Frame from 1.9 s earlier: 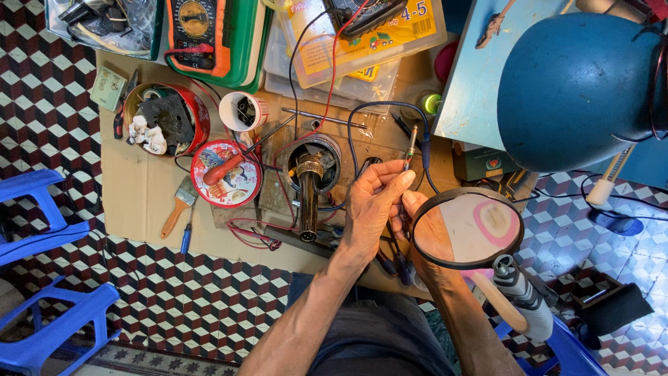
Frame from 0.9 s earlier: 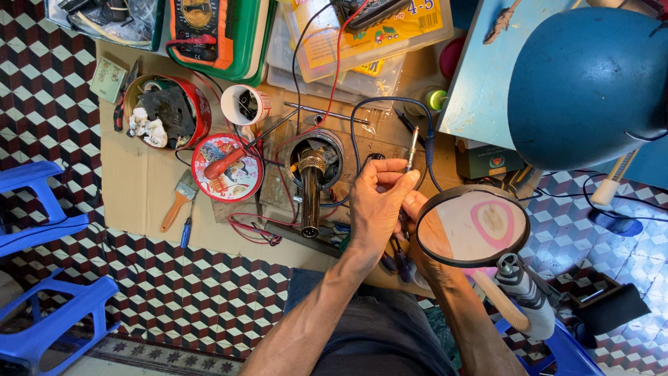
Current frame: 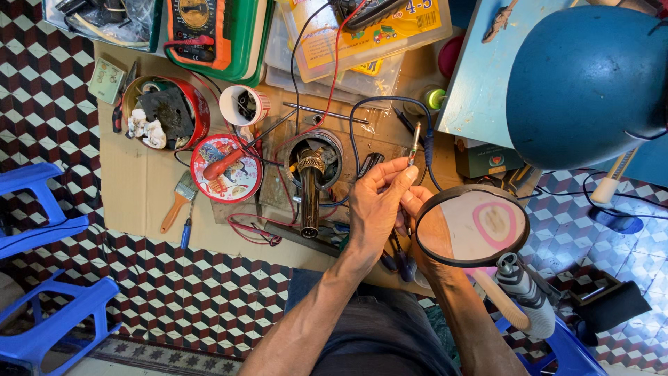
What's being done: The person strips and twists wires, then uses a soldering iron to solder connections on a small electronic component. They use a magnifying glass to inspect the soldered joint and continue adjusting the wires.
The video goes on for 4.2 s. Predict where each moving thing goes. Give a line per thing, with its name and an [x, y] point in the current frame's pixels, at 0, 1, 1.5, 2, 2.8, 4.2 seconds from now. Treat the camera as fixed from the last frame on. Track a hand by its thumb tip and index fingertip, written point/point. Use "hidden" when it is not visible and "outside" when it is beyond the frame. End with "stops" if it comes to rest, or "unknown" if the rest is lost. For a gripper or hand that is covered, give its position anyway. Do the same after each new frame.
dark audio cable with metal jack plug: [411, 162] [386, 181] [389, 197] [398, 199] [400, 209] [409, 219]
left hand: [410, 171]/[410, 166] [381, 176]/[382, 166] [389, 196]/[387, 188] [401, 216]/[397, 197] [403, 223]/[406, 207] [388, 195]/[392, 194]
right hand: [408, 191]/[397, 196] [418, 219]/[399, 211] [407, 239]/[404, 224] [423, 252]/[424, 236] [422, 251]/[426, 240] [439, 268]/[447, 259]

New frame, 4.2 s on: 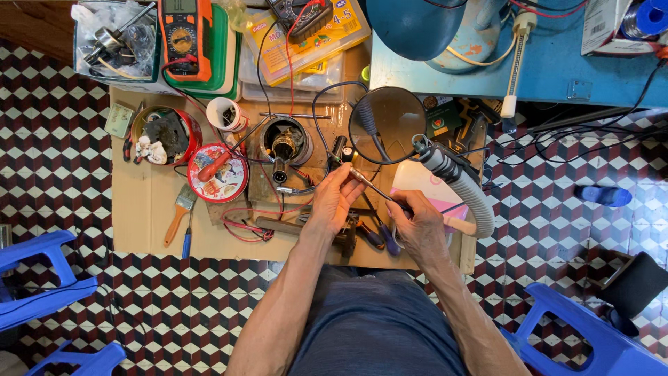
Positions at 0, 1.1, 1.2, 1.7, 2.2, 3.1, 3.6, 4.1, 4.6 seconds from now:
dark audio cable with metal jack plug: [361, 178] [365, 179] [369, 181] [302, 185] [325, 189] [338, 153] stops
left hand: [343, 167]/[348, 168] [355, 172]/[361, 176] [360, 176]/[366, 177] [301, 191]/[303, 184] [320, 190]/[325, 184] [333, 159]/[344, 154] [331, 150]/[343, 145] stops
right hand: [389, 206]/[395, 198] [395, 206]/[395, 198] [394, 207]/[395, 199] [397, 217]/[408, 191] [346, 230]/[358, 201] [343, 196]/[346, 188] [349, 189]/[346, 187] [345, 188]/[346, 186] [343, 190]/[344, 189]

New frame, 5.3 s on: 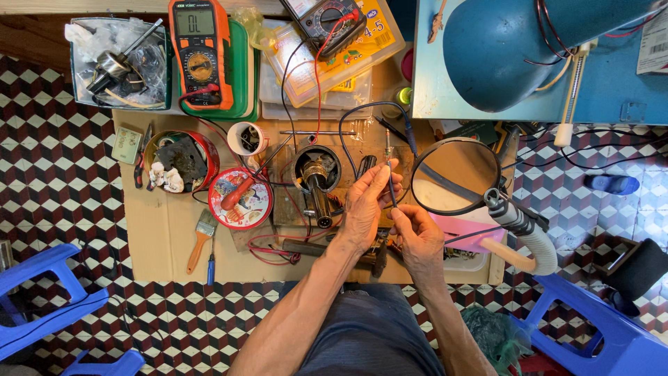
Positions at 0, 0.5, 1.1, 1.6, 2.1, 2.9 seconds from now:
dark audio cable with metal jack plug: [389, 174] [392, 175] [391, 175] [390, 175] [390, 176] [394, 221]
left hand: [383, 172]/[394, 164] [385, 174]/[395, 166] [384, 174]/[395, 166] [383, 174]/[394, 166] [384, 174]/[393, 166] [295, 225]/[301, 226]
right hand: [397, 213]/[392, 211] [397, 213]/[392, 211] [397, 213]/[393, 209] [398, 215]/[394, 211] [400, 217]/[394, 213] [401, 239]/[399, 237]

